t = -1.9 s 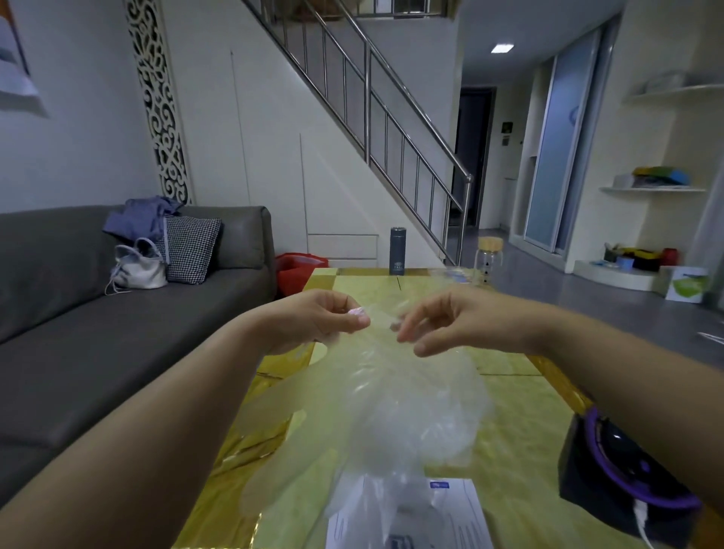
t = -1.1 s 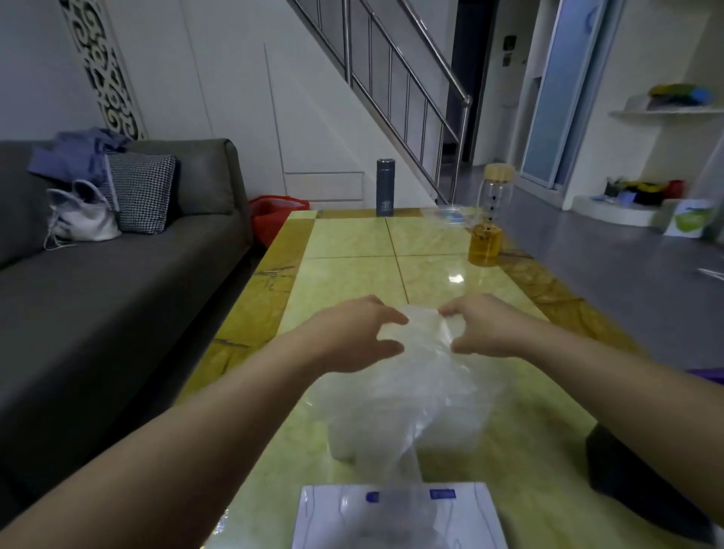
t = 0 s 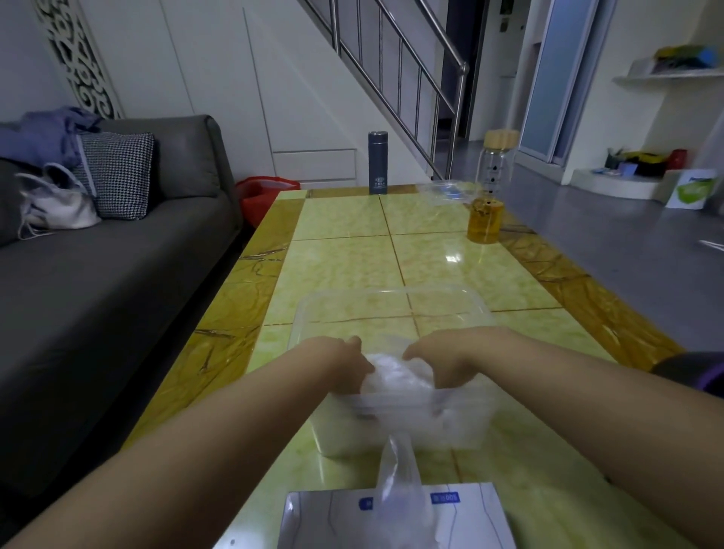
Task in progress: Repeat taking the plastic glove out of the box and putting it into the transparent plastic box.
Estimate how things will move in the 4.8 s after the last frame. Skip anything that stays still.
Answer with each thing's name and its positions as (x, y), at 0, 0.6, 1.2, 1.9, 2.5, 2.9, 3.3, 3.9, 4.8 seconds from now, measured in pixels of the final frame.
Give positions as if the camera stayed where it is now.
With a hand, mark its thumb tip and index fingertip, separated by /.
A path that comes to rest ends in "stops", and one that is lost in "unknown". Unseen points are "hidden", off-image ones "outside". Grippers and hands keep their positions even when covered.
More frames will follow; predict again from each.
clear plastic glove: (396, 379) (412, 411) hidden hidden hidden hidden hidden hidden hidden
clear plastic glove: (400, 487) (408, 497) (422, 424) (393, 368) (434, 388) (390, 409) (367, 349) (407, 337) (398, 379)
left hand: (361, 392)/(377, 364) (394, 530)/(388, 481) outside/(395, 458) (310, 362)/(319, 342) outside/(487, 423) (343, 405)/(375, 384) (337, 288)/(336, 281) (387, 329)/(406, 291) (383, 401)/(385, 363)
right hand: (428, 410)/(401, 352) (399, 543)/(427, 502) (444, 381)/(443, 392) (513, 337)/(501, 275) (429, 363)/(398, 357) (445, 387)/(385, 368) (433, 287)/(424, 231) (438, 328)/(428, 278) (438, 422)/(401, 357)

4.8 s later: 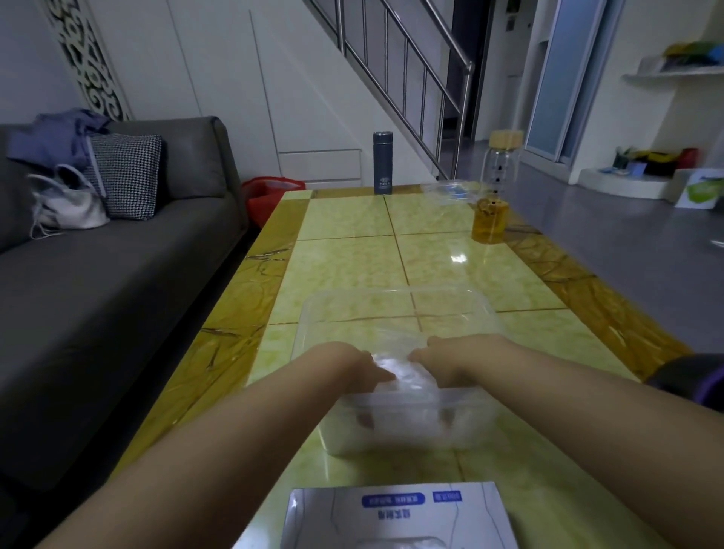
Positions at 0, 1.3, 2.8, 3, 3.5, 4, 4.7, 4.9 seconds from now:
clear plastic glove: (402, 379) (409, 425) hidden hidden hidden hidden hidden hidden
clear plastic glove: hidden hidden (398, 483) (388, 474) (345, 441) (326, 427) outside outside
left hand: (386, 400)/(388, 362) outside/(389, 492) outside/(381, 488) outside/(395, 465) (314, 404)/(328, 394) (265, 394)/(310, 379) (335, 461)/(372, 410) (322, 440)/(320, 428)
right hand: (441, 422)/(405, 356) outside (440, 372)/(443, 364) (444, 409)/(455, 399) (441, 460)/(439, 448) (403, 431)/(367, 321) (448, 498)/(349, 491) (455, 508)/(388, 459)

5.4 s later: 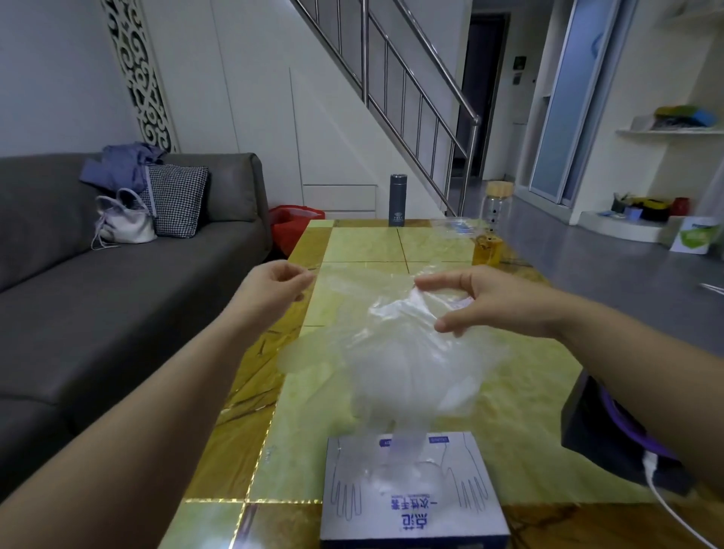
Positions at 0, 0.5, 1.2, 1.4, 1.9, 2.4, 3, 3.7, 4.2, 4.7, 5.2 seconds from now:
clear plastic glove: (390, 351) (419, 340) (411, 369) (412, 371) (422, 375) (422, 375) (422, 375) hidden hidden hidden hidden
clear plastic glove: hidden hidden hidden hidden hidden hidden hidden (415, 376) (390, 368) (374, 351) (384, 351)
left hand: (313, 271)/(314, 278) (410, 351)/(403, 333) (392, 397)/(394, 364) (398, 390)/(397, 356) (392, 375)/(404, 372) (389, 495)/(389, 474) (402, 521)/(389, 425) (421, 464)/(401, 400) (367, 343)/(373, 333) (329, 315)/(333, 309) (243, 304)/(309, 310)
right hand: (430, 328)/(408, 280) (449, 343)/(435, 306) (439, 400)/(422, 352) (439, 399)/(423, 354) (426, 457)/(405, 451) (405, 482)/(405, 478) (401, 488)/(403, 463) (441, 332)/(445, 337) (420, 353)/(436, 325) (453, 310)/(445, 294) (425, 337)/(394, 268)

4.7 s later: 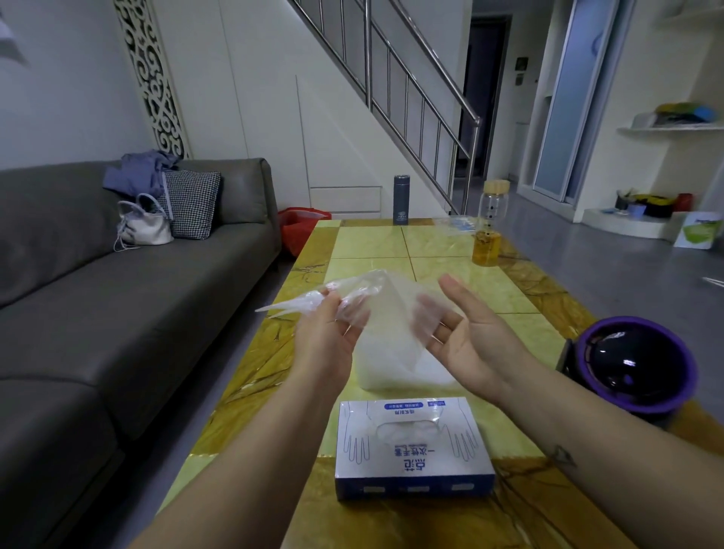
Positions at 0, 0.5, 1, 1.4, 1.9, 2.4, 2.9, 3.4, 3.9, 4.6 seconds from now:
clear plastic glove: (379, 315) (386, 311) (404, 307) (422, 276) (424, 333) (413, 347) (419, 346) (419, 346) (419, 346) hidden
left hand: (342, 291)/(345, 285) (272, 279)/(324, 288) (341, 284)/(337, 268) (402, 257)/(409, 238) (407, 338)/(404, 325) (392, 356)/(383, 355) (383, 316)/(394, 310) (397, 465)/(402, 400) (401, 463)/(391, 393) (408, 473)/(401, 395)
right hand: (441, 279)/(439, 272) (420, 304)/(395, 248) (430, 283)/(406, 236) (439, 274)/(433, 228) (445, 304)/(431, 284) (444, 377)/(429, 346) (413, 378)/(402, 378) (396, 430)/(406, 420) (400, 414)/(400, 393) (419, 319)/(425, 324)

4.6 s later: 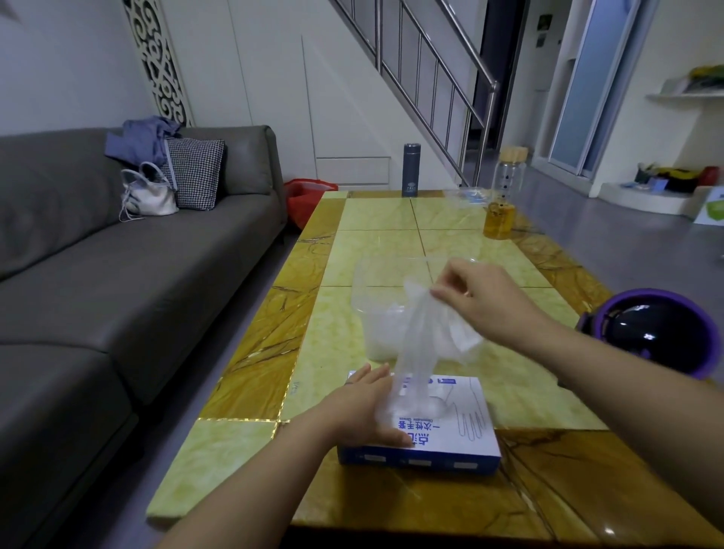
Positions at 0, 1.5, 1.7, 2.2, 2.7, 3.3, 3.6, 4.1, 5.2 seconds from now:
clear plastic glove: (428, 334) (398, 263) (413, 281) (429, 306) (420, 324) (430, 321) (430, 321) (430, 321) hidden
left hand: (414, 440)/(408, 366) (332, 227)/(334, 218) (322, 208)/(313, 181) (410, 310)/(410, 301) (405, 338)/(407, 327) (390, 346)/(399, 332) (390, 431)/(394, 371) (392, 433)/(391, 371) (402, 283)/(407, 294)
right hand: (429, 288)/(436, 293) (435, 249)/(412, 206) (447, 270)/(434, 230) (454, 286)/(444, 263) (446, 347)/(424, 313) (429, 393)/(406, 391) (404, 407)/(409, 392) (419, 398)/(413, 400) (423, 272)/(432, 284)

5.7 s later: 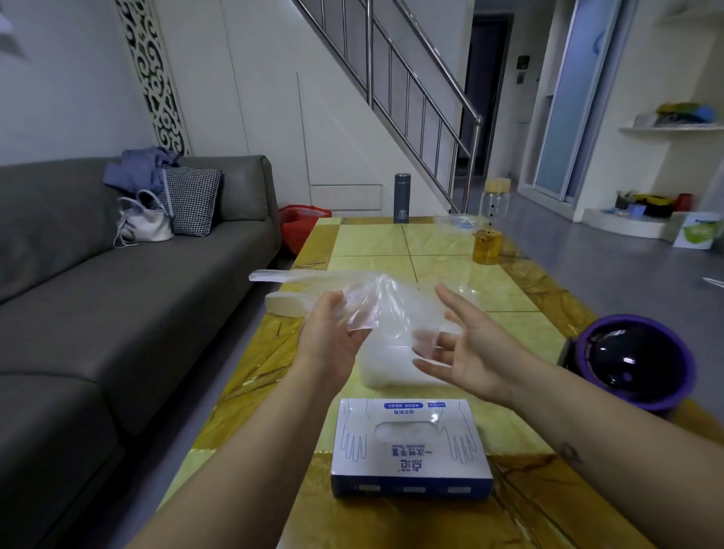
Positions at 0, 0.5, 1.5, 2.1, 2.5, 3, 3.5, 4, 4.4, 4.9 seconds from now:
clear plastic glove: (373, 308) (376, 286) (397, 319) (412, 300) (422, 324) (415, 345) stops
left hand: (349, 293)/(360, 288) (340, 280)/(341, 281) (362, 276)/(373, 285) (392, 278)/(390, 250) (406, 333)/(414, 320) (392, 345)/(402, 343) (397, 304)/(406, 295) (384, 472)/(389, 395) stops
right hand: (430, 291)/(430, 308) (411, 273)/(435, 265) (432, 295)/(398, 259) (433, 290)/(424, 274) (444, 326)/(440, 307) (439, 370)/(432, 341) (416, 323)/(409, 321) (403, 439)/(414, 430) (409, 416)/(407, 421) (401, 399)/(416, 403)

